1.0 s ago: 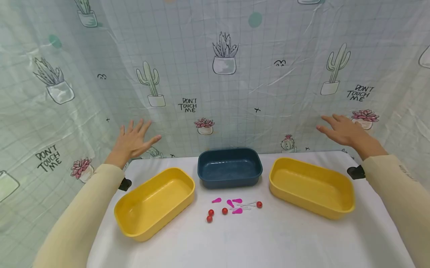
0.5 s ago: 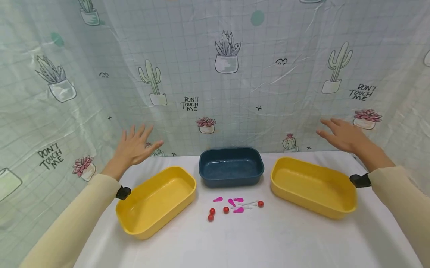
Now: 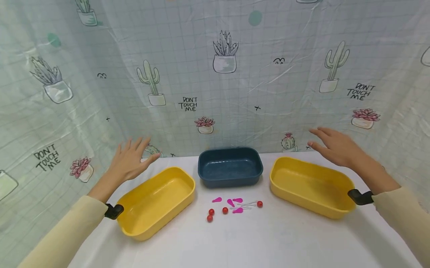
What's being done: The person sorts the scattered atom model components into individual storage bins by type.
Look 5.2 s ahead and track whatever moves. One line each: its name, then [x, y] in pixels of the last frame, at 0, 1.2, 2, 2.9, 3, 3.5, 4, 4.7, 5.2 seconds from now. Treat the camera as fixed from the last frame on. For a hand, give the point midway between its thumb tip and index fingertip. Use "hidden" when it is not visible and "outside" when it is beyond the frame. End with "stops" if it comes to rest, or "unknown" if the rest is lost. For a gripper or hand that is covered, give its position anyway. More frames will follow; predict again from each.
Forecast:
white plastic bond stick: [249, 203] [249, 203] [249, 203] [246, 204] [246, 203] [244, 200] [242, 198] [238, 193] [230, 186]
left hand: [152, 146] [132, 185] [136, 184] [138, 182] [139, 183] stops
right hand: [309, 138] [265, 181] [248, 199] [250, 205] [249, 205] [247, 202] [247, 197] [244, 192] [232, 187]

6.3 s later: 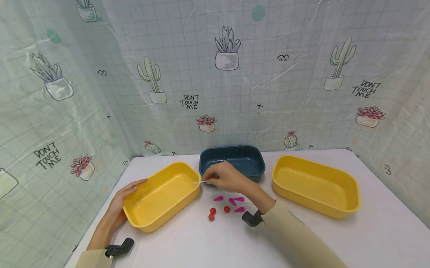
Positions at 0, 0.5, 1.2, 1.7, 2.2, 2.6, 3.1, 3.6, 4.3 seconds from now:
white plastic bond stick: [201, 182] [186, 181] [172, 180] [161, 180] [160, 181] [159, 183] [158, 189] stops
right hand: [203, 182] [191, 180] [176, 179] [164, 178] [163, 178] [163, 181] [164, 185] stops

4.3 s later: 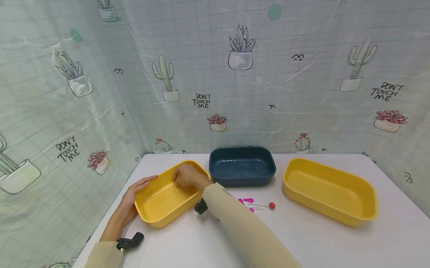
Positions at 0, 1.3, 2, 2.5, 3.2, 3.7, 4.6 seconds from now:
right hand: [173, 184] [195, 183] [240, 193] [256, 201] [259, 205] stops

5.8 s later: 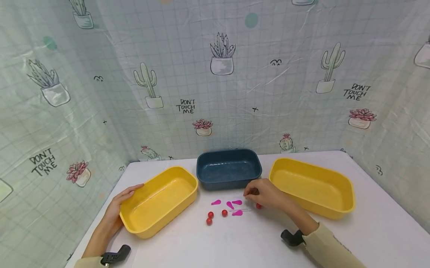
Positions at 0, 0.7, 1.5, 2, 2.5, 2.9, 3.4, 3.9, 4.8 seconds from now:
white plastic bond stick: [239, 198] [230, 191] [197, 185] [178, 185] [167, 186] [161, 188] [157, 190] [157, 194] [155, 195]
right hand: [244, 198] [236, 193] [202, 186] [183, 184] [171, 186] [165, 188] [161, 188] [163, 191] [160, 192]

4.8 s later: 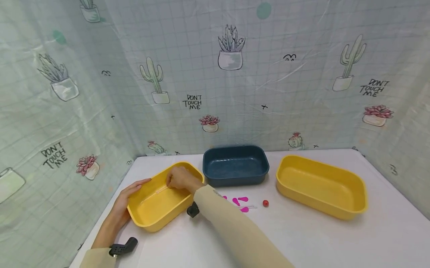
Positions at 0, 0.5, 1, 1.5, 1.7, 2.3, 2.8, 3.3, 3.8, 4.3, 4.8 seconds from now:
right hand: [167, 187] [168, 186] [168, 185] [171, 181] [178, 181] [197, 183] [217, 186] [243, 196] [250, 205] stops

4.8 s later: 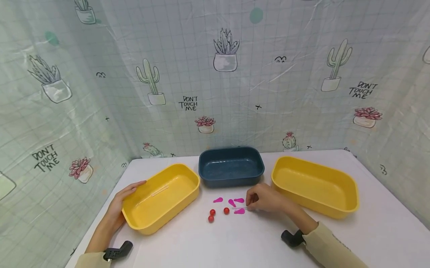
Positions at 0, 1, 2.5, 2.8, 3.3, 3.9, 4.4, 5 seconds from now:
white plastic bond stick: [241, 208] [241, 209] [241, 199] [238, 196] [229, 188] [209, 180] [193, 178] [172, 181]
right hand: [246, 208] [246, 207] [246, 199] [244, 195] [234, 188] [215, 179] [198, 176] [177, 180]

